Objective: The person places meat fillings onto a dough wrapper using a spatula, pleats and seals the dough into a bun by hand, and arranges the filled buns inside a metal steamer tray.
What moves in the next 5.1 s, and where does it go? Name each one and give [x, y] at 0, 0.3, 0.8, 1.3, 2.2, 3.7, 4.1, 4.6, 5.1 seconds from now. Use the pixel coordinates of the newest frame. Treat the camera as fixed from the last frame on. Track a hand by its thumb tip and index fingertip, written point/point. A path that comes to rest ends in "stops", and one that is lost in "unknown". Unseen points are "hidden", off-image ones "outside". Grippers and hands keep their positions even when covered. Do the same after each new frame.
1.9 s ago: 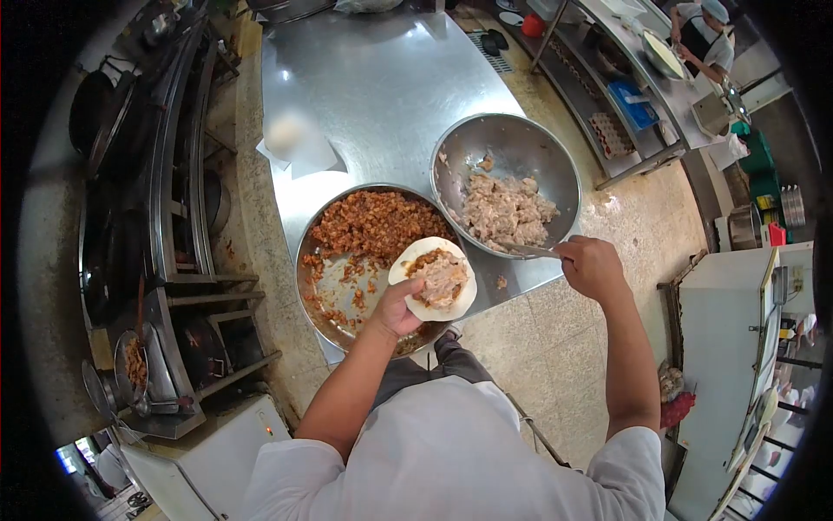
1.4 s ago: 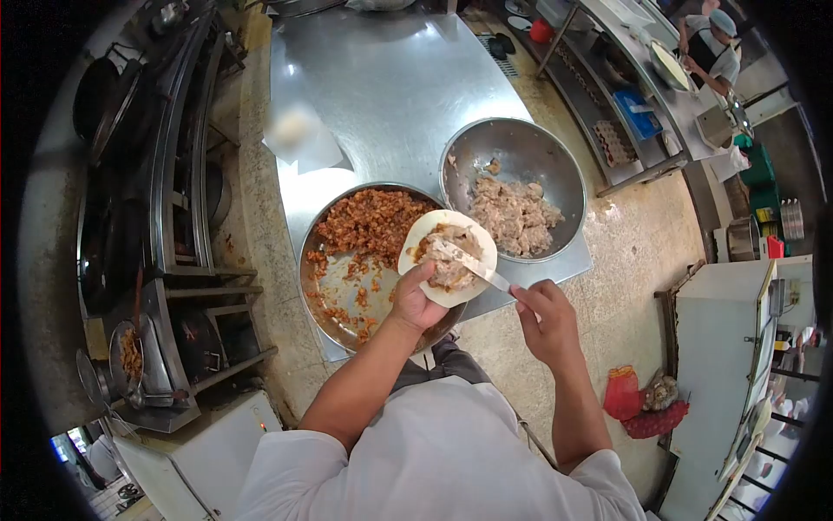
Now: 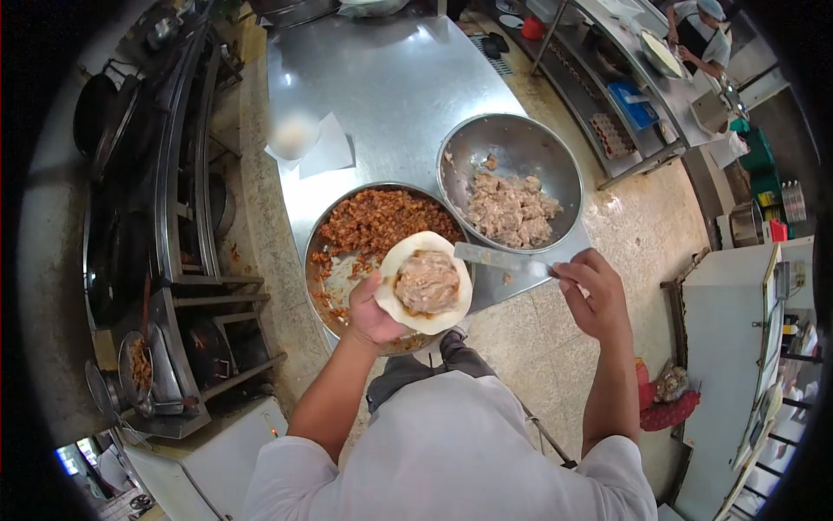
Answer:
metal spatula: [510, 262] [574, 201] [549, 187] [516, 171] [470, 245] [565, 248] stops
meat-filled dough wrapper (bun): [424, 283] [429, 285] [418, 285] [414, 280] [420, 238] [401, 324] [319, 346] [289, 353] [295, 349]
left hand: [378, 269]/[426, 253] [393, 271]/[431, 258] [383, 279]/[417, 262] [378, 273]/[411, 260] [396, 239]/[418, 216] [366, 319]/[404, 298] [317, 364]/[321, 314] [282, 358]/[296, 328] [291, 355]/[295, 322]
right hand: [569, 282]/[561, 268] [602, 212]/[598, 208] [575, 192]/[575, 194] [539, 181]/[538, 180] [514, 265]/[511, 257] [471, 285]/[429, 282] [349, 333]/[322, 319] [305, 336]/[289, 324] [303, 330]/[287, 323]

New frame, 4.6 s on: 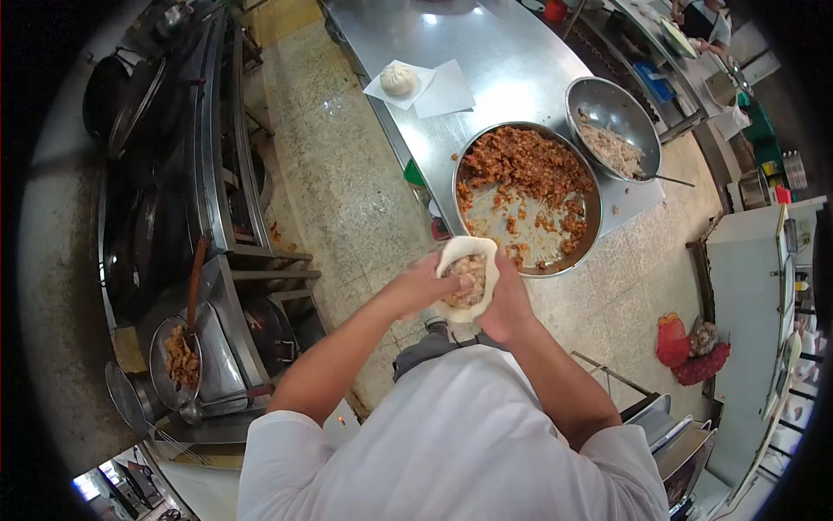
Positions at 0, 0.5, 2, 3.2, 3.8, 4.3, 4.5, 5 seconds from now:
meat-filled dough wrapper (bun): [466, 277] [469, 273] [473, 269] [441, 271] [420, 285] [429, 299] [432, 300] [445, 299]
left hand: [463, 282]/[462, 253] [467, 280]/[460, 247] [473, 261]/[475, 230] [388, 226]/[438, 230] [348, 253]/[405, 234] [358, 258]/[419, 246] [364, 257]/[424, 247] [379, 253]/[441, 246]
right hand: [502, 247]/[464, 245] [490, 244]/[459, 245] [523, 239]/[489, 230] [523, 249]/[477, 245] [458, 290]/[457, 285] [471, 288]/[482, 285] [473, 283]/[482, 282] [485, 279]/[493, 283]

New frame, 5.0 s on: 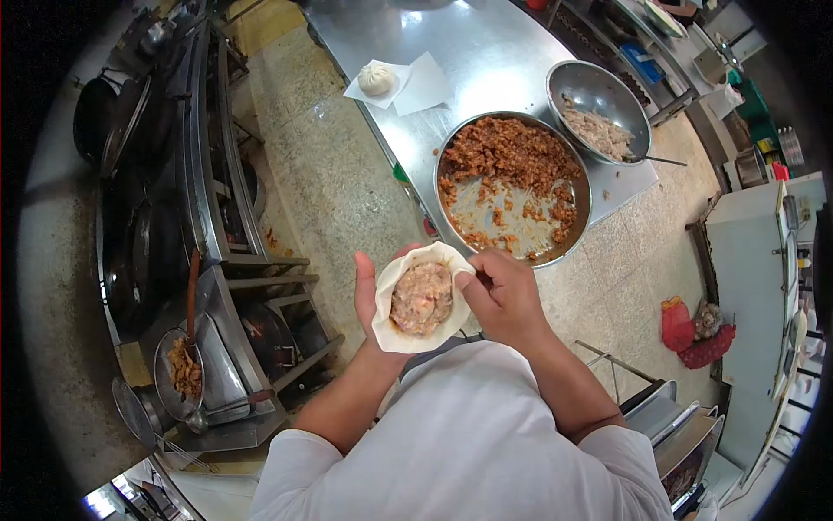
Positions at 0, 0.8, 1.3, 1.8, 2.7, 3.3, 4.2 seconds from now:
meat-filled dough wrapper (bun): [422, 297] [416, 293] [416, 289] [416, 287] [422, 289] [419, 272] [423, 277]
left hand: [355, 255]/[414, 244] [342, 249]/[418, 237] [331, 250]/[421, 236] [322, 260]/[423, 242] [392, 288]/[428, 251] [421, 281]/[429, 240] [437, 286]/[442, 256]
right hand: [461, 275]/[471, 278] [458, 268]/[466, 272] [459, 274]/[466, 271] [461, 276]/[466, 270] [458, 275]/[463, 269] [451, 267]/[457, 257] [450, 266]/[449, 255]

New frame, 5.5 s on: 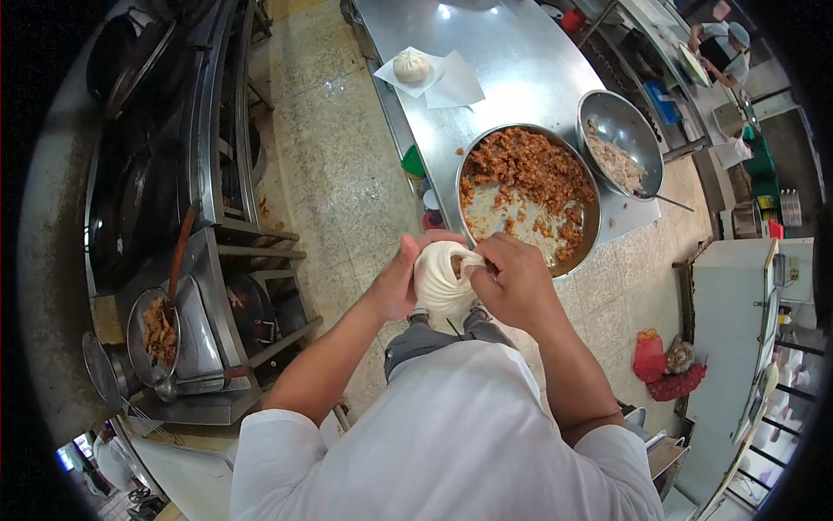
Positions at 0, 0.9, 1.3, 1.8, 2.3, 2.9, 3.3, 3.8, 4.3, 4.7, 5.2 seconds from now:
meat-filled dough wrapper (bun): [445, 276] [442, 282] [436, 277] [438, 289] [434, 283] [418, 281] [403, 273] [429, 303] [418, 268] [308, 163] [300, 111]
left hand: [392, 230]/[460, 239] [386, 239]/[454, 235] [374, 234]/[453, 242] [385, 237]/[462, 252] [377, 231]/[457, 248] [363, 232]/[450, 247] [335, 236]/[415, 232] [362, 253]/[450, 255] [365, 213]/[446, 230] [270, 126]/[333, 131] [278, 82]/[325, 85]
right hand: [478, 268]/[481, 264] [477, 269]/[480, 263] [477, 278]/[479, 265] [479, 291]/[480, 284] [468, 287]/[467, 276] [446, 292]/[445, 284] [434, 301]/[432, 283] [458, 317]/[453, 303] [439, 278]/[436, 267] [311, 161]/[307, 142] [302, 106]/[300, 88]

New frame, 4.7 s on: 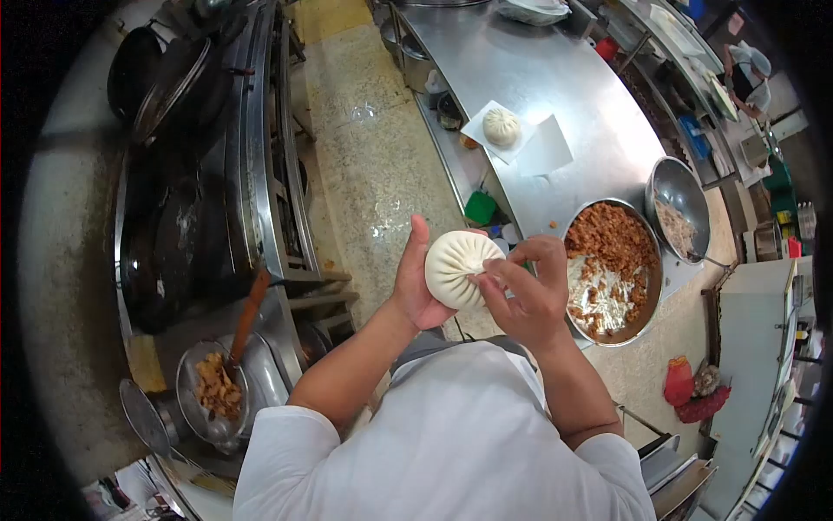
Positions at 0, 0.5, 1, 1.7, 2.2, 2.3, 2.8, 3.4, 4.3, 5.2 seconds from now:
meat-filled dough wrapper (bun): [463, 270] [433, 195] [450, 104] [432, 85] [500, 148] [524, 153] [545, 144] stops
pleated bun on paper square: [501, 126] [501, 126] [501, 126] [501, 126] [501, 126] [501, 126] [501, 126] [499, 124] outside outside
left hand: [407, 216]/[486, 234] [394, 151]/[458, 167] [415, 71]/[474, 84] [416, 47]/[457, 77] [477, 135]/[488, 140] [481, 135]/[490, 139] [484, 132]/[488, 127] [465, 108]/[471, 128] outside outside
right hand: [483, 279]/[489, 266] [448, 199]/[449, 179] [464, 104]/[466, 90] [407, 90]/[450, 60] [508, 135]/[521, 139] [519, 138]/[542, 140] [547, 153]/[578, 138] [479, 131]/[501, 110] outside outside

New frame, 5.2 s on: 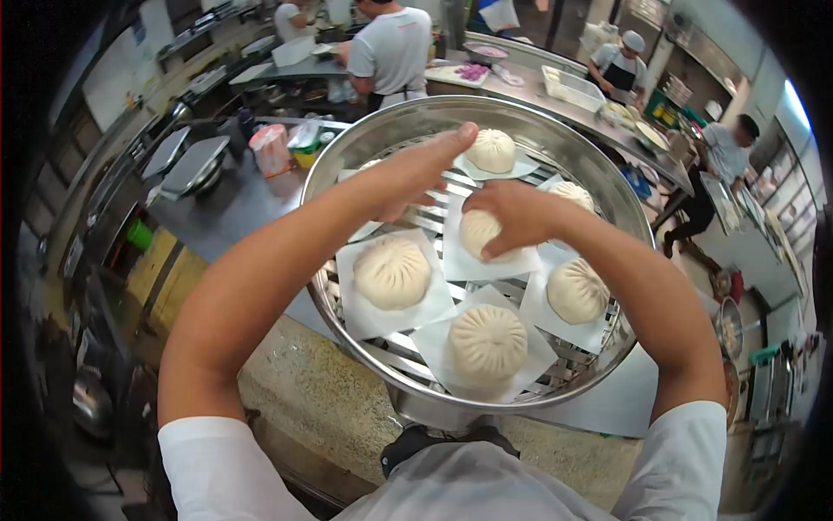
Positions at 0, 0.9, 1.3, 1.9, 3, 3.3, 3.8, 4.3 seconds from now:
pleated bun on paper square: [570, 199] [570, 199] [570, 199] [576, 216] [569, 214] stops
pleated bun on paper square: [491, 150] [491, 150] [491, 150] [491, 150] [494, 162] [505, 163] [517, 161] [517, 161]
pleated bun on paper square: [370, 168] [370, 168] [370, 168] [370, 168] [381, 193] [382, 192] stops
left hand: [475, 123]/[464, 150] [435, 301]/[429, 273] [424, 300]/[425, 273] [406, 218]/[410, 204] [415, 184]/[411, 180] [409, 186]/[404, 186] [402, 173]/[410, 154] outside/[666, 429]
right hand: [492, 256]/[470, 210] [570, 331]/[558, 275] [581, 311]/[567, 259] [564, 235]/[560, 197] [482, 179]/[484, 143] [485, 176]/[493, 133] [604, 297]/[632, 212] [698, 412]/[718, 385]

